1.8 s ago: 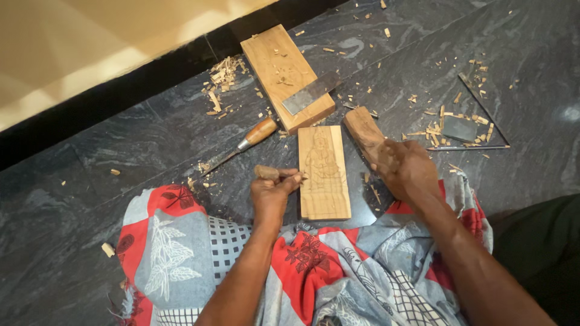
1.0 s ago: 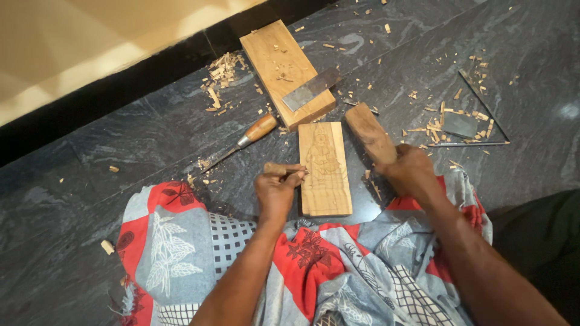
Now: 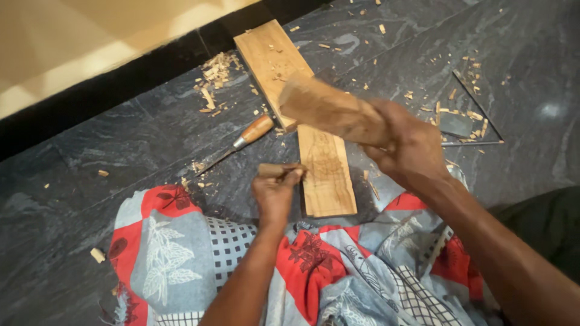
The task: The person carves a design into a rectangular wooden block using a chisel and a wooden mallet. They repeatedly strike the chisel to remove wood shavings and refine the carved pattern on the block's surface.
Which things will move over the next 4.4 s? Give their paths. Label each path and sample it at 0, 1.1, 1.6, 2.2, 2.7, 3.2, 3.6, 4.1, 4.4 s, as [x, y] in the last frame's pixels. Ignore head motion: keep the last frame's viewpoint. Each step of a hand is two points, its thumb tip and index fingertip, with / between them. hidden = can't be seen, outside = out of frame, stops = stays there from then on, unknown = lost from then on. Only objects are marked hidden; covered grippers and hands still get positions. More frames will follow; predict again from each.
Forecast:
wooden block mallet: [344, 116] [321, 144] [373, 112] [369, 105] [332, 164] [333, 161] [364, 131] [338, 150] [340, 157]
small chisel with dark wooden handle: [282, 169] [293, 175] [287, 168] [292, 167] [291, 167] [290, 167] [289, 167] hidden hidden
left hand: [299, 171]/[297, 165] [307, 174]/[302, 167] [302, 171]/[301, 166] [305, 169]/[304, 166] [311, 179]/[303, 170] [310, 174]/[307, 168] [304, 169]/[303, 166] [309, 170]/[310, 165] [308, 170]/[306, 161]
right hand: [364, 147]/[369, 103] [360, 143]/[352, 125] [379, 146]/[402, 116] [376, 143]/[402, 109] [365, 145]/[363, 137] [367, 152]/[363, 140] [378, 152]/[393, 123] [374, 142]/[373, 128] [372, 151]/[368, 137]

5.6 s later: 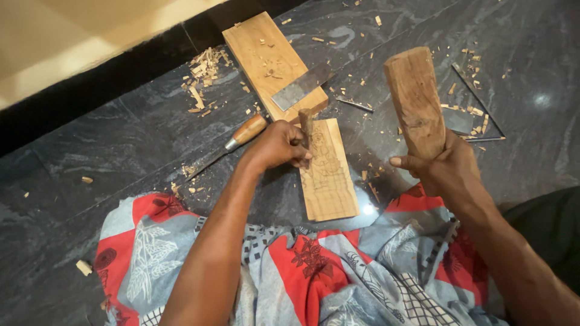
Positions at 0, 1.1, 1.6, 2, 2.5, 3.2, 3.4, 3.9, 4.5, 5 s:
wooden block mallet: [419, 110] [407, 110] [400, 111] [373, 124] [401, 110] [378, 126] [377, 122] [390, 116] [390, 117] [376, 116]
small chisel with dark wooden handle: [307, 134] [309, 132] [315, 141] [315, 141] [303, 135] [322, 147] [322, 148] [300, 143] [304, 139] [316, 145]
left hand: [310, 154]/[307, 154] [311, 155]/[310, 155] [311, 160]/[309, 159] [311, 163]/[311, 161] [306, 156]/[307, 155] [314, 165]/[317, 158] [312, 166]/[312, 162] [308, 159]/[309, 158] [308, 157]/[310, 155] [312, 163]/[313, 155]
right hand: [394, 161]/[412, 146] [385, 163]/[406, 126] [381, 161]/[404, 127] [382, 152]/[405, 125] [390, 154]/[425, 125] [385, 159]/[411, 131] [381, 166]/[402, 137] [387, 161]/[417, 131] [385, 164]/[415, 134] [375, 162]/[405, 132]

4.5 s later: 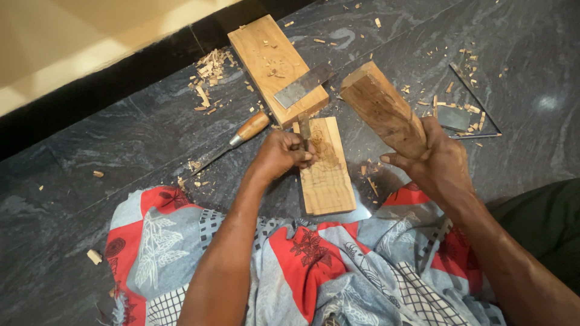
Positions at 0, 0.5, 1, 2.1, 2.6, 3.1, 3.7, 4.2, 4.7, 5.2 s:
wooden block mallet: [388, 114] [375, 113] [369, 119] [390, 106] [379, 110] [355, 130] [408, 96] [385, 95] [378, 105] [380, 106]
small chisel with dark wooden handle: [305, 137] [317, 142] [322, 140] [305, 137] [303, 138] [312, 153] [300, 143] [315, 147] [326, 139] [325, 140]
right hand: [383, 159]/[412, 131] [374, 158]/[403, 129] [375, 156]/[396, 127] [381, 154]/[409, 124] [375, 158]/[399, 126] [377, 153]/[385, 131] [393, 148]/[423, 122] [374, 147]/[403, 115] [373, 146]/[397, 123] [372, 152]/[394, 122]

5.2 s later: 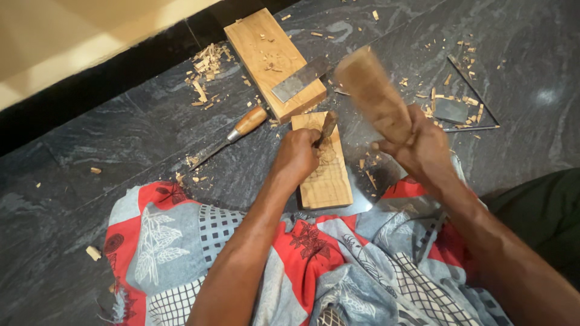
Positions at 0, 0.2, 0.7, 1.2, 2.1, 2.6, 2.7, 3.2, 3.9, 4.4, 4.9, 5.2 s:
wooden block mallet: [379, 100] [381, 97] [396, 95] [395, 96] [356, 103] [386, 88] [398, 85] [387, 87] [348, 121] [387, 85] [371, 87] [355, 105]
small chisel with dark wooden handle: [324, 135] [324, 135] [278, 130] [297, 138] [315, 142] [292, 137] [289, 138] [296, 139] [306, 147] [294, 141] [306, 138] [315, 142]
left hand: [314, 151]/[319, 142] [314, 150]/[318, 143] [289, 142]/[291, 138] [301, 151]/[306, 149] [306, 155]/[311, 147] [302, 148]/[305, 146] [300, 152]/[303, 147] [301, 152]/[304, 149] [306, 156]/[309, 151] [304, 150]/[306, 148] [303, 156]/[308, 151] [311, 157]/[312, 149]
right hand: [371, 147]/[394, 116] [372, 148]/[393, 118] [384, 143]/[413, 110] [385, 144]/[413, 113] [370, 138]/[384, 107] [377, 140]/[408, 103] [387, 135]/[416, 105] [379, 137]/[407, 106] [369, 140]/[384, 115] [378, 135]/[405, 106] [370, 138]/[395, 103] [370, 142]/[386, 112]

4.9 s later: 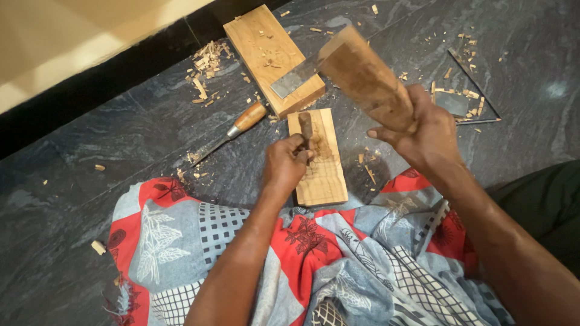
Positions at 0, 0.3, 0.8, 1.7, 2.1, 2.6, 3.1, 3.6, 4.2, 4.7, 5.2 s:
wooden block mallet: [372, 83] [356, 102] [354, 119] [373, 90] [371, 87] [363, 102] [377, 91] [375, 90] [356, 104] [374, 90] [373, 86]
small chisel with dark wooden handle: [306, 135] [315, 139] [317, 143] [300, 135] [306, 135] [315, 141] [288, 134] [298, 135] [311, 139] [292, 133] [296, 135]
right hand: [370, 135]/[397, 100] [371, 139]/[387, 109] [373, 142]/[386, 117] [372, 139]/[400, 106] [370, 137]/[399, 103] [371, 143]/[393, 110] [374, 140]/[401, 103] [373, 141]/[401, 103] [365, 146]/[384, 116] [372, 139]/[399, 104] [370, 137]/[398, 102]

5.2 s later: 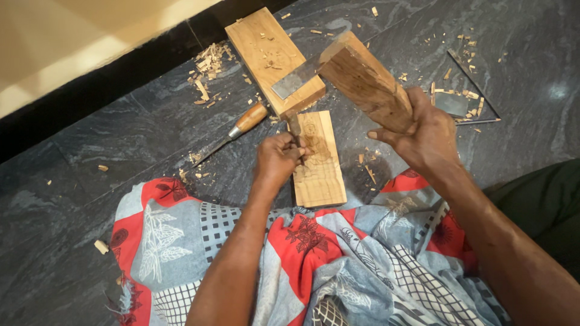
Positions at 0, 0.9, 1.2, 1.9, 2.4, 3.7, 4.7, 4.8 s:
wooden block mallet: [372, 85] [363, 106] [361, 134] [357, 139] [362, 139] stops
small chisel with dark wooden handle: [296, 135] [271, 126] [247, 138] [245, 162] [357, 165] [368, 156] [337, 165] [337, 165]
wooden block with carved design: [317, 158] [317, 158] [317, 158] [317, 158] [312, 160] [296, 157] [291, 147] [293, 147]
left hand: [300, 149]/[304, 147] [284, 134]/[285, 130] [262, 138]/[260, 133] [255, 160]/[259, 162] [338, 187]/[339, 167] [310, 196]/[270, 158] [316, 189]/[265, 147] [316, 190]/[266, 148]
right hand: [370, 136]/[397, 101] [368, 154]/[391, 124] [359, 168]/[376, 156] [356, 170]/[383, 150] [373, 155]/[361, 162] [378, 153]/[373, 153] [332, 166]/[324, 152] [330, 166]/[324, 152]

